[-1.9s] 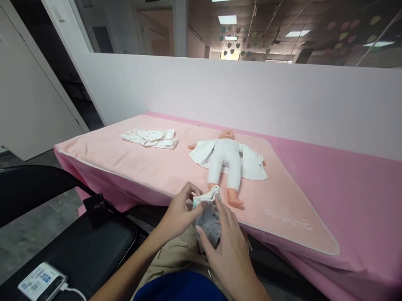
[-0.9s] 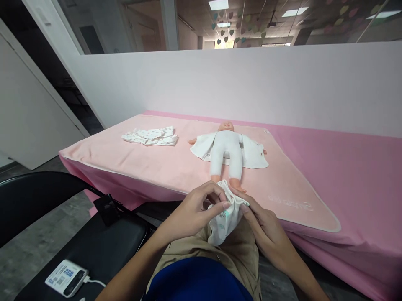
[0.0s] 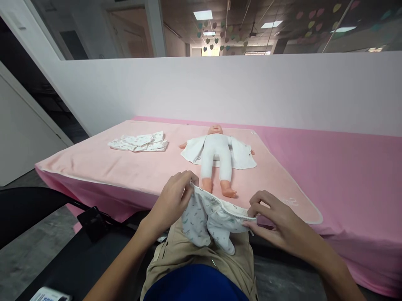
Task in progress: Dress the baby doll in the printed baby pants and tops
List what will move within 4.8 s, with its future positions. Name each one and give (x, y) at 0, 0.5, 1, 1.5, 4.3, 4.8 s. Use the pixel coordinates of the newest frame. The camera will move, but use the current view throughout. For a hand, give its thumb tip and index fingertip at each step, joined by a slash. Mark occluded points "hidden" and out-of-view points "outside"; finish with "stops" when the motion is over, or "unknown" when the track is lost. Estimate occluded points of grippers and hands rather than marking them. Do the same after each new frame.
white printed baby pants: (215, 219) (217, 225) (233, 231) (224, 228) (224, 229) (228, 171)
left hand: (189, 186)/(196, 186) (196, 181)/(196, 184) (221, 201)/(216, 199) (230, 211)/(222, 193) (215, 215)/(214, 211) unknown
right hand: (249, 220)/(252, 223) (234, 242)/(246, 246) (250, 208)/(240, 207) (225, 224)/(215, 205) unknown

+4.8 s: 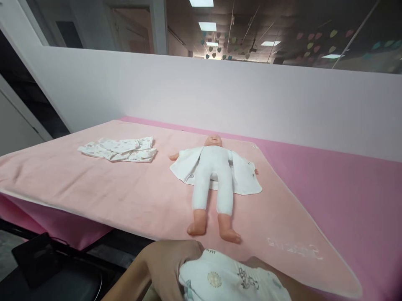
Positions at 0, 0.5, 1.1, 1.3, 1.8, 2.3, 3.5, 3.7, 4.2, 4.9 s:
white printed baby pants: (238, 240) (241, 159) (210, 216) (209, 231) (207, 236) (220, 206) (221, 209) (221, 209) (220, 205) (215, 202)

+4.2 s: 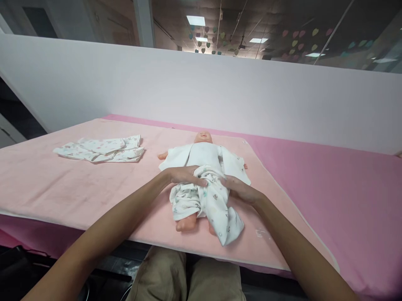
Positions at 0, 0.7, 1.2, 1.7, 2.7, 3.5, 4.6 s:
white printed baby pants: (209, 201) (203, 198) (201, 199) (201, 195) (203, 196) (202, 194) (211, 225)
left hand: (210, 187)/(212, 180) (213, 179)/(216, 176) (211, 177)/(216, 177) (211, 178)/(214, 181) (203, 192)/(207, 190) (208, 200)/(212, 186) (211, 221)/(211, 202)
right hand: (218, 178)/(209, 184) (219, 197)/(217, 200) (219, 209)/(213, 203) (218, 199)/(214, 199) (223, 200)/(223, 204) (214, 186)/(212, 182) (225, 220)/(221, 207)

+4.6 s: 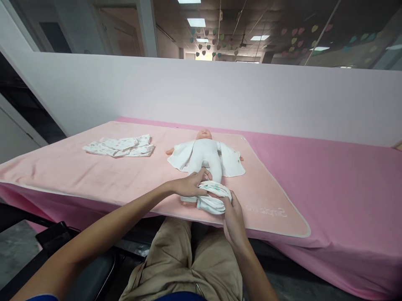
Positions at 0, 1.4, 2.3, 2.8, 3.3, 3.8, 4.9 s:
white printed baby pants: (210, 198) (204, 181) (206, 168) stops
left hand: (209, 194)/(210, 181) (196, 160)/(191, 165) (196, 144)/(192, 150) (198, 140)/(194, 147) (195, 139)/(196, 147) (200, 137)/(195, 142) (197, 136)/(197, 142)
right hand: (221, 194)/(218, 187) (212, 159)/(217, 165) (212, 145)/(214, 151) (210, 142)/(213, 147) (214, 139)/(216, 147) (211, 134)/(216, 143) (216, 136)/(218, 141)

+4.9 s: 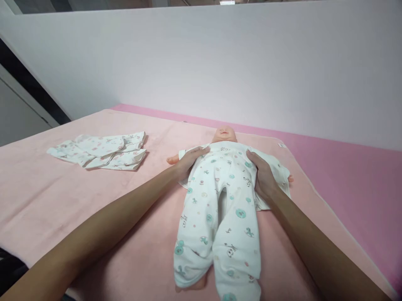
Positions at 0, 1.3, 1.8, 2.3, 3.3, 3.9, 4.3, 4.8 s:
white printed baby pants: (221, 205) (219, 206) (222, 206) (219, 198) (215, 196) (223, 191) stops
baby doll: (223, 167) (222, 166) (222, 165) (223, 161) (222, 160) (227, 157) (225, 157) (224, 163)
right hand: (245, 151)/(247, 159) (242, 162)/(244, 167) (243, 161)/(251, 167) (244, 154)/(250, 166) unknown

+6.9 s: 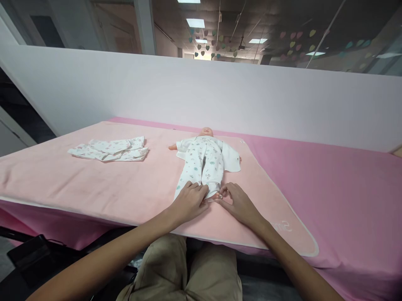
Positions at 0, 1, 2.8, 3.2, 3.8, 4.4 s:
white printed baby pants: (203, 166) (201, 174) stops
white printed wrap-front baby top: (228, 156) (228, 156) (228, 155) (226, 156) (227, 153) (207, 148)
left hand: (205, 199)/(203, 198) (191, 162)/(193, 157) unknown
right hand: (218, 196)/(223, 194) (219, 168)/(217, 169) (219, 169)/(216, 172) (230, 157)/(231, 159) (232, 145)/(234, 149) (213, 152)/(214, 153)

